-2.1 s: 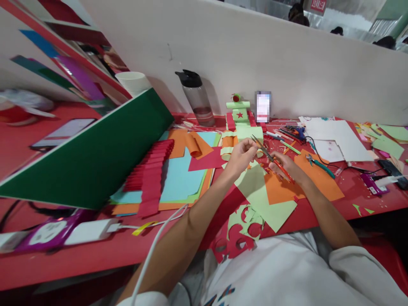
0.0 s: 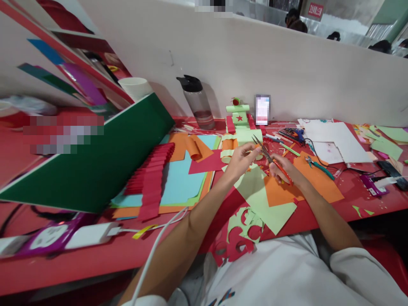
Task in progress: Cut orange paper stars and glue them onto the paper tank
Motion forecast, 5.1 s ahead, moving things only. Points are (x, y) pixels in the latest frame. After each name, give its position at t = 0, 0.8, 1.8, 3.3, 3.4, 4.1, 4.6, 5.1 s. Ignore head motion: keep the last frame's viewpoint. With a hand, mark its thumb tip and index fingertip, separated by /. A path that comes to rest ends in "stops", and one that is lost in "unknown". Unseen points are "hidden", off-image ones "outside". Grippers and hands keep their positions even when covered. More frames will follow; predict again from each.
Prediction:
scissors with yellow and red handles: (270, 159) (281, 151) (281, 150) (270, 160) stops
small orange paper star: (259, 149) (268, 160) (269, 160) (258, 150) stops
left hand: (264, 148)/(255, 157) (274, 162)/(264, 167) (275, 165)/(266, 166) (259, 150)/(256, 153) stops
right hand: (267, 163)/(268, 167) (269, 160)/(275, 154) (270, 161)/(276, 154) (263, 168)/(266, 165) stops

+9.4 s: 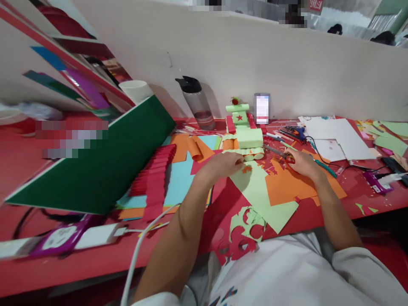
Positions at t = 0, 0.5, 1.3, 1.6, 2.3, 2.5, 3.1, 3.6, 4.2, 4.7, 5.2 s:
scissors with yellow and red handles: (284, 155) (290, 157) (299, 155) (299, 155) (307, 157) stops
left hand: (240, 166)/(239, 169) (236, 172)/(237, 173) (232, 177)/(231, 178) (235, 174)/(234, 172) (243, 167)/(241, 169) (252, 162)/(251, 163) (262, 169)/(265, 166) (262, 168)/(265, 165) (263, 166)/(266, 167) (252, 155)/(256, 156) (224, 164)/(226, 168)
right hand: (288, 162)/(283, 156) (293, 163)/(287, 156) (304, 161)/(299, 155) (304, 160)/(299, 154) (276, 168)/(274, 162) (278, 167)/(276, 163) (273, 163)/(272, 162) (275, 161)/(271, 162) (270, 169)/(271, 167) (272, 167)/(274, 165) (267, 177)/(268, 176)

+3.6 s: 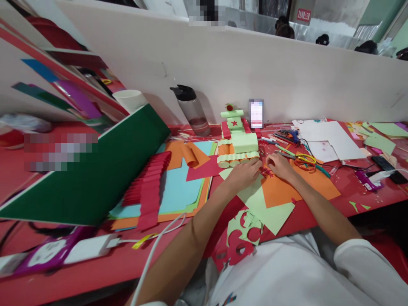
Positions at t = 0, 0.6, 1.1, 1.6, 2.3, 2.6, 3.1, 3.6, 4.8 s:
scissors with yellow and red handles: (298, 158) (298, 158) (298, 158) (298, 158) (298, 158) (293, 156) (293, 157) (305, 152) (310, 156)
left hand: (257, 171)/(261, 168) (259, 169)/(262, 170) (247, 159)/(252, 160) (220, 169)/(222, 173) (246, 173)/(246, 177) (250, 183)/(256, 183) (250, 183)/(256, 186) (250, 184)/(256, 185) (250, 172)/(255, 169)
right hand: (270, 164)/(267, 165) (266, 172)/(266, 169) (267, 170)/(269, 168) (263, 180)/(264, 179) (269, 159)/(270, 159) (292, 157)/(293, 156) (292, 163)/(290, 157) (304, 156)/(303, 151) (285, 147)/(282, 149)

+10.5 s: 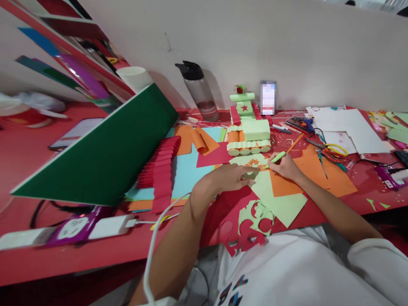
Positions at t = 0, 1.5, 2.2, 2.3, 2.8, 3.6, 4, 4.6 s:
scissors with yellow and red handles: (327, 149) (327, 149) (327, 149) (327, 149) (327, 149) (325, 148) (324, 149) (323, 133)
light green pen: (276, 159) (274, 161) (271, 159) (270, 159) (271, 158) (298, 139) stops
right hand: (268, 164)/(269, 165) (270, 163)/(267, 163) (268, 160)/(268, 160) (268, 161)/(268, 161) (268, 160)/(269, 160) (325, 149)/(322, 146) (328, 153)/(320, 146) (318, 141)/(318, 127)

